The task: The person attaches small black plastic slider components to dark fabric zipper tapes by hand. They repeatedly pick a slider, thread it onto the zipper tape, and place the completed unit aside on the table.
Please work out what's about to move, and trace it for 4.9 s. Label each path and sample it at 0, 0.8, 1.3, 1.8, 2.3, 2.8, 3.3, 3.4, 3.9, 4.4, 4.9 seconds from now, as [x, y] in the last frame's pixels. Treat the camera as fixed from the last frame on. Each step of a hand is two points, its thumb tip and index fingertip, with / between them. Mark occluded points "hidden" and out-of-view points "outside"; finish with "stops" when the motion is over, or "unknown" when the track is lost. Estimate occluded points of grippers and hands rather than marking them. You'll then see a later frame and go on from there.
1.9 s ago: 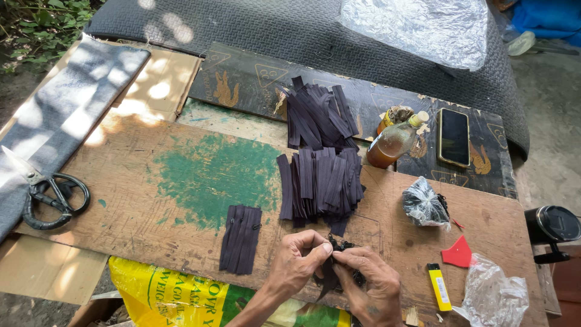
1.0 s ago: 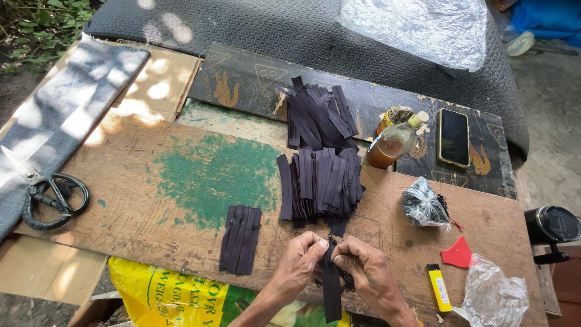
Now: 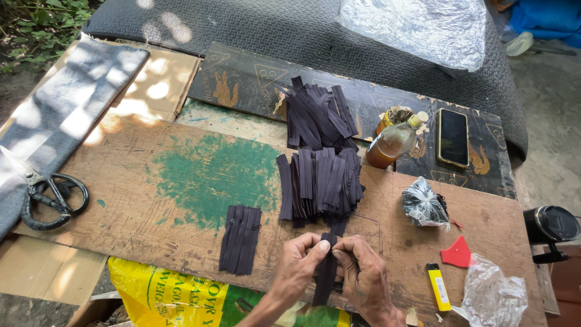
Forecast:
dark zipper tape: [325, 271] [329, 277] [333, 271] [336, 272] [336, 276] [334, 265] [326, 266] [328, 264] [323, 262] [297, 257] [253, 240]
left hand: [327, 244]/[333, 247] [333, 260]/[338, 236] [329, 240]/[332, 231] [334, 264]/[333, 230] [336, 273]/[338, 235] [336, 247]/[337, 231] [335, 233]/[338, 240] [333, 230]/[335, 238] [325, 228]/[327, 238] [300, 233]/[305, 223] [251, 219]/[241, 201]
right hand: [336, 250]/[338, 249] [340, 249]/[337, 249] [337, 248]/[338, 245] [340, 248]/[342, 246] [344, 243]/[347, 241] [345, 244]/[349, 241] [340, 243]/[341, 241] [340, 242]/[340, 240] [333, 251]/[331, 249] [336, 238]/[334, 232] [330, 205]/[328, 187]

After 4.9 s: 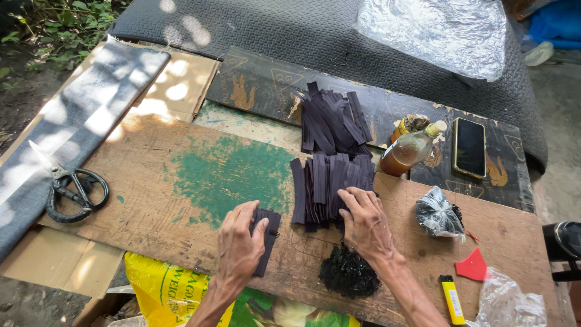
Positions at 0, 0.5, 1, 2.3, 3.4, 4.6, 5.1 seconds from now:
dark zipper tape: hidden [369, 247] [349, 275] [348, 269] [314, 266] [334, 292] [331, 294]
left hand: [265, 221]/[256, 203] [352, 277]/[346, 246] [352, 270]/[357, 264] [352, 255]/[351, 256] [323, 247]/[324, 248] [346, 261]/[348, 267] [343, 261]/[345, 267]
right hand: [343, 210]/[342, 193] [383, 248]/[389, 232] [374, 252]/[362, 242] [363, 248]/[355, 249] [348, 247]/[342, 244] [361, 261]/[355, 253] [353, 264]/[350, 257]

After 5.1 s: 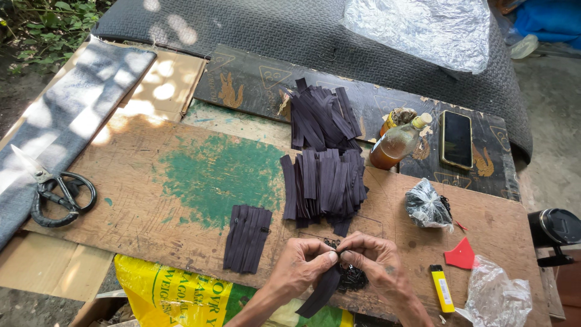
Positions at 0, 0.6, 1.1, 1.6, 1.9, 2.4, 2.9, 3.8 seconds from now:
dark zipper tape: [323, 288] [329, 265] [333, 266] [334, 267] [334, 269] [334, 277] [334, 282] [340, 277]
small black zipper slider: [340, 255] [335, 241] hidden hidden hidden hidden hidden hidden
left hand: [335, 255]/[336, 261] [332, 244]/[333, 249] [330, 257]/[329, 261] [333, 263]/[331, 268] [333, 265]/[329, 270] [332, 261]/[335, 265] [332, 259]/[335, 263] [338, 257]/[339, 260]
right hand: [344, 258]/[341, 251] [342, 251]/[339, 235] [345, 266]/[342, 235] [344, 271]/[340, 239] [342, 272]/[336, 252] [345, 267]/[340, 255] [347, 266]/[341, 253] [349, 261]/[350, 250]

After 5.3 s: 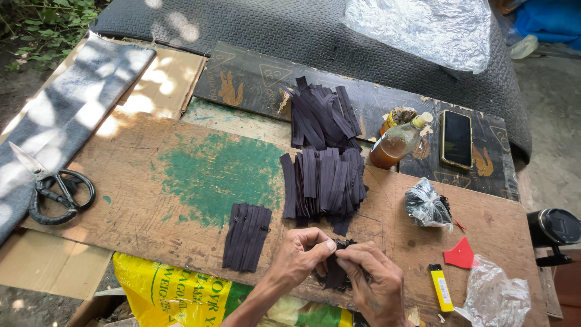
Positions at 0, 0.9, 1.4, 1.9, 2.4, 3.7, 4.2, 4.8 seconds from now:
dark zipper tape: [335, 268] [344, 274] [337, 267] [336, 263] [337, 274] [254, 240] stops
dark zipper tape: hidden hidden hidden hidden hidden hidden [349, 210] [332, 266]
left hand: [333, 243]/[332, 252] [342, 248]/[342, 248] [334, 239]/[334, 246] [337, 257]/[339, 234] [339, 262]/[345, 237] [255, 218]/[253, 210] [302, 246]/[298, 220] [340, 262]/[345, 258]
right hand: [342, 259]/[341, 250] [341, 255]/[342, 236] [343, 251]/[344, 248] [343, 254]/[341, 246] [345, 246]/[348, 240] [332, 212]/[329, 193] [373, 229]/[376, 214] [354, 244]/[347, 231]

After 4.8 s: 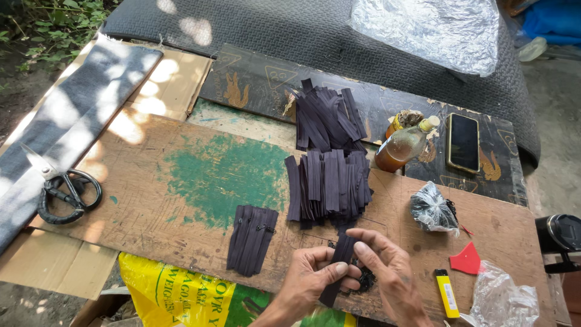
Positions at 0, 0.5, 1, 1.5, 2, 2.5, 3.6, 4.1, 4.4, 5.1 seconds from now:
dark zipper tape: [337, 270] [341, 266] [341, 268] [322, 255] [308, 258] [311, 265] [328, 290] [327, 290] [328, 287] [331, 265]
small black zipper slider: hidden hidden hidden hidden hidden hidden [349, 257] [347, 256] [346, 253] [337, 240]
left hand: [345, 266]/[350, 262] [343, 252]/[346, 244] [343, 249]/[340, 250] [334, 244]/[333, 244] [317, 242]/[315, 243] [320, 242]/[320, 246] [341, 260]/[342, 266] [342, 260]/[343, 265] [342, 258]/[343, 262] [333, 243]/[336, 247]
right hand: [360, 248]/[352, 235] [352, 255]/[347, 248] [350, 255]/[346, 251] [360, 235]/[356, 228] [352, 251]/[347, 248] [356, 246]/[353, 240] [357, 257]/[352, 251] [353, 260]/[349, 254] [350, 258]/[348, 253] [345, 252]/[343, 234]

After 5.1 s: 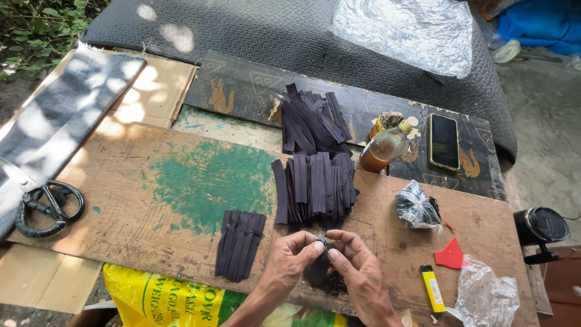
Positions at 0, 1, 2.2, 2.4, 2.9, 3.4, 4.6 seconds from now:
dark zipper tape: [319, 266] [327, 272] [326, 282] [325, 283] [325, 282] [327, 279] [333, 279]
left hand: [320, 244]/[323, 248] [327, 267]/[324, 272] [327, 262]/[329, 267] [326, 262]/[329, 264] [325, 262]/[329, 264] [327, 261]/[329, 264] [331, 258]/[334, 262]
right hand: [332, 252]/[330, 235] [340, 278]/[333, 243] [340, 269]/[334, 257] [339, 270]/[336, 255] [338, 270]/[333, 255] [339, 268]/[334, 257] [341, 266]/[341, 260]

